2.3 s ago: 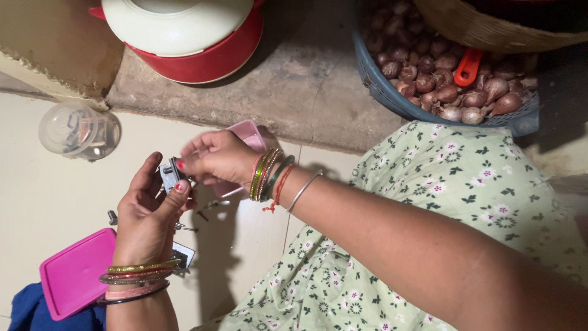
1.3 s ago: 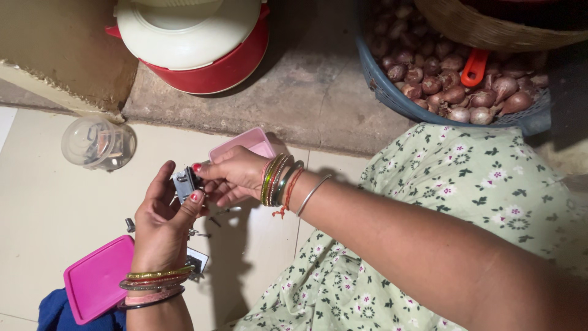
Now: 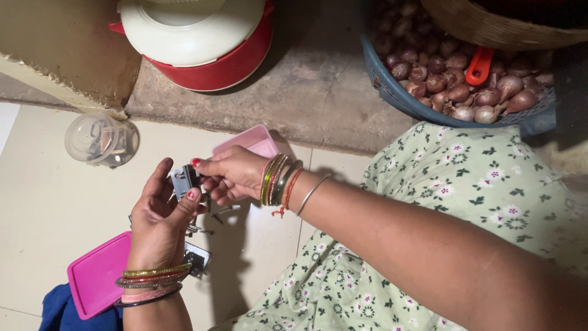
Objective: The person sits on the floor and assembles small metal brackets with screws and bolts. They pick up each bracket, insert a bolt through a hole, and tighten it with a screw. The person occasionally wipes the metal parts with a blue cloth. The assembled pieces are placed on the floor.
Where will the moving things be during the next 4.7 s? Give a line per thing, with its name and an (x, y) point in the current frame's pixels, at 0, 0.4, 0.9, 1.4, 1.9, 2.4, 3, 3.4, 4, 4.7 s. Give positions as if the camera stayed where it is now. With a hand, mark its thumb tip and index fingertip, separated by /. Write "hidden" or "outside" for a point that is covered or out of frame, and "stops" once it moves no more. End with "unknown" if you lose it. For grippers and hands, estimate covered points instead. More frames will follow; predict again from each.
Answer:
right hand: (193, 166)/(199, 179) (197, 165)/(212, 188) (195, 170)/(202, 184) (203, 177)/(200, 172) (202, 175)/(205, 183) (196, 162)/(205, 182) (200, 183)/(199, 185) (192, 167)/(201, 186) (208, 181)/(201, 171) (190, 166)/(195, 186)

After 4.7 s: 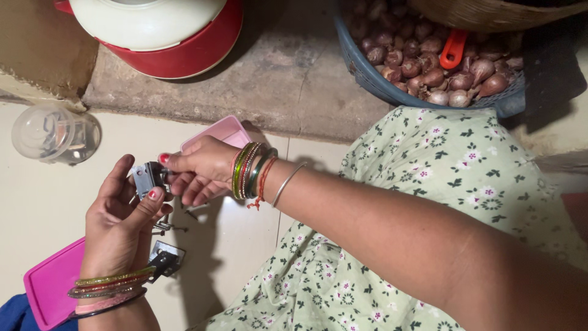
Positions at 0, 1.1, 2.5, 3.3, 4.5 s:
grey metal bracket assembly with holes: (148, 179) (107, 182) (162, 184) (162, 186) (158, 189)
left hand: (155, 192)/(132, 158) (108, 187)/(91, 170) (147, 186)/(155, 179) (148, 189)/(151, 180) (144, 189)/(144, 181)
right hand: (160, 162)/(168, 182) (192, 189)/(182, 186) (168, 175)/(166, 171) (166, 179)/(161, 167) (167, 177)/(169, 182)

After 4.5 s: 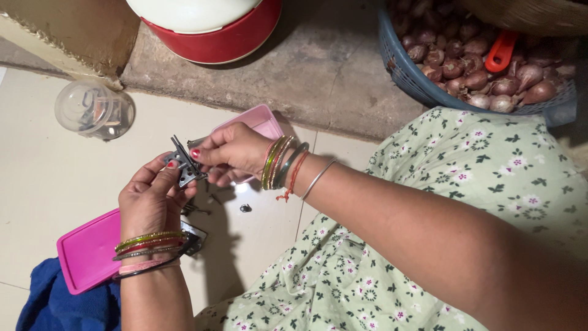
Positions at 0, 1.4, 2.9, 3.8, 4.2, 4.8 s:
right hand: (195, 154)/(196, 160) (206, 165)/(191, 153) (206, 140)/(211, 159) (201, 147)/(200, 156) (207, 157)/(200, 152) (197, 148)/(206, 169)

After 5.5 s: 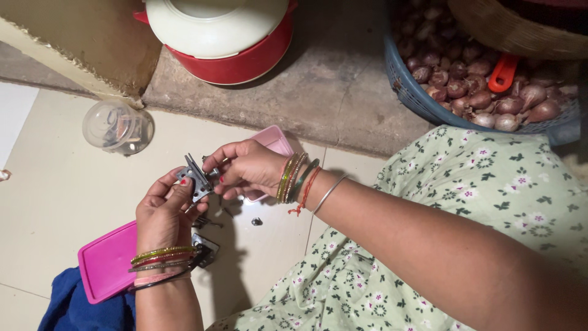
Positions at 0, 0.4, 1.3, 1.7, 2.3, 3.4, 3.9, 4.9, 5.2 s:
grey metal bracket assembly with holes: (196, 179) (196, 177) (202, 189) (198, 198) (170, 203) stops
metal hinge bracket plate: hidden hidden hidden hidden hidden hidden hidden (264, 181) (256, 198)
blue cloth: (81, 307) (81, 307) (81, 307) (81, 307) (81, 307) (156, 241) (62, 283) (146, 290) (152, 298)
left hand: (186, 181)/(184, 171) (186, 180)/(184, 171) (204, 192)/(192, 188) (195, 198)/(186, 189) (154, 196)/(157, 210) (132, 251)/(123, 257) (101, 228)/(73, 227) (128, 247)/(136, 260) (153, 236)/(149, 251)
right hand: (216, 174)/(209, 170) (220, 171)/(211, 167) (237, 186)/(247, 180) (247, 180)/(243, 185) (236, 182)/(242, 185) (222, 219)/(216, 210) (247, 204)/(242, 202) (257, 153)/(256, 167) (246, 177)/(237, 194)

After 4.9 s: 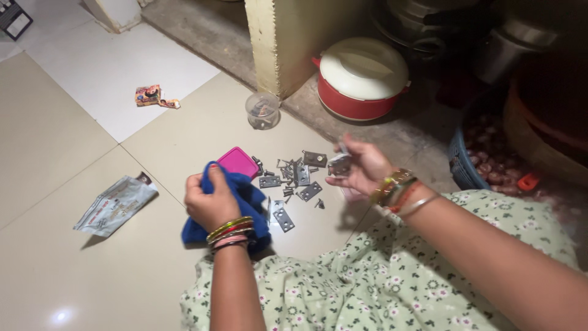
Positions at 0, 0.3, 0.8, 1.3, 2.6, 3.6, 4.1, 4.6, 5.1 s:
metal hinge bracket plate: (340, 165) (329, 176) hidden hidden hidden hidden hidden hidden hidden
blue cloth: (234, 207) (241, 214) (244, 207) (272, 206) (279, 213) (272, 213) (272, 213) (274, 208) (269, 206)
magenta plastic lid: (237, 165) (237, 165) (237, 165) (237, 165) (259, 140) (159, 84) (185, 134) (192, 155) (196, 151)
empty printed foil packet: (117, 206) (117, 206) (117, 206) (117, 206) (180, 154) (198, 155) (205, 170) (214, 160) (195, 180)
left hand: (213, 166)/(212, 181) (236, 167)/(226, 178) (305, 179)/(311, 163) (155, 155)/(140, 151) (258, 180)/(225, 149) (184, 114)/(149, 107) (193, 138)/(166, 135) (218, 175)/(170, 156) (305, 182)/(298, 154)
right hand: (346, 138)/(338, 149) (330, 153)/(314, 164) (315, 145)/(295, 152) (311, 149)/(306, 148) (300, 150)/(295, 152) (300, 151)/(295, 154) (301, 151)/(295, 155) (309, 139)/(301, 147) (314, 140)/(295, 144)

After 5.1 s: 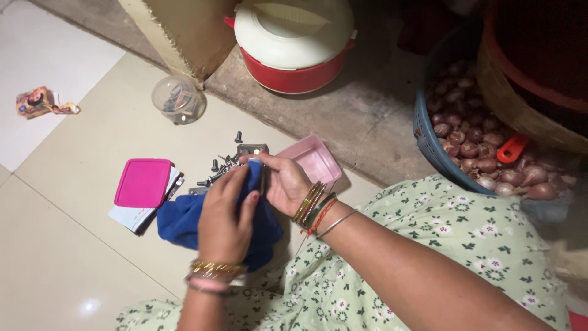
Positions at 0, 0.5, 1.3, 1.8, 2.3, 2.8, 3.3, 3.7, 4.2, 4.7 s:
metal hinge bracket plate: hidden (260, 177) (261, 172) (258, 161) (254, 149) (254, 150) (240, 161) (255, 162) (257, 163) (250, 169)
blue cloth: (221, 221) (216, 225) (214, 222) (244, 202) (243, 223) (243, 213) (234, 206) (239, 200) (239, 204) (237, 209)
left hand: (253, 194)/(243, 169) (254, 176)/(253, 162) (254, 177)/(254, 164) (231, 161)/(227, 148) (247, 178)/(248, 172) (251, 173)/(238, 163) (223, 161)/(217, 154) (242, 159)/(237, 148) (241, 156)/(236, 155) (228, 155)/(226, 155)
right hand: (263, 153)/(246, 159) (255, 153)/(242, 158) (258, 146)/(244, 148) (243, 151)/(232, 145) (248, 148)/(234, 138) (248, 145)/(243, 133) (239, 171)/(240, 158) (254, 168)/(247, 159) (254, 166)/(249, 161) (251, 171)/(245, 165)

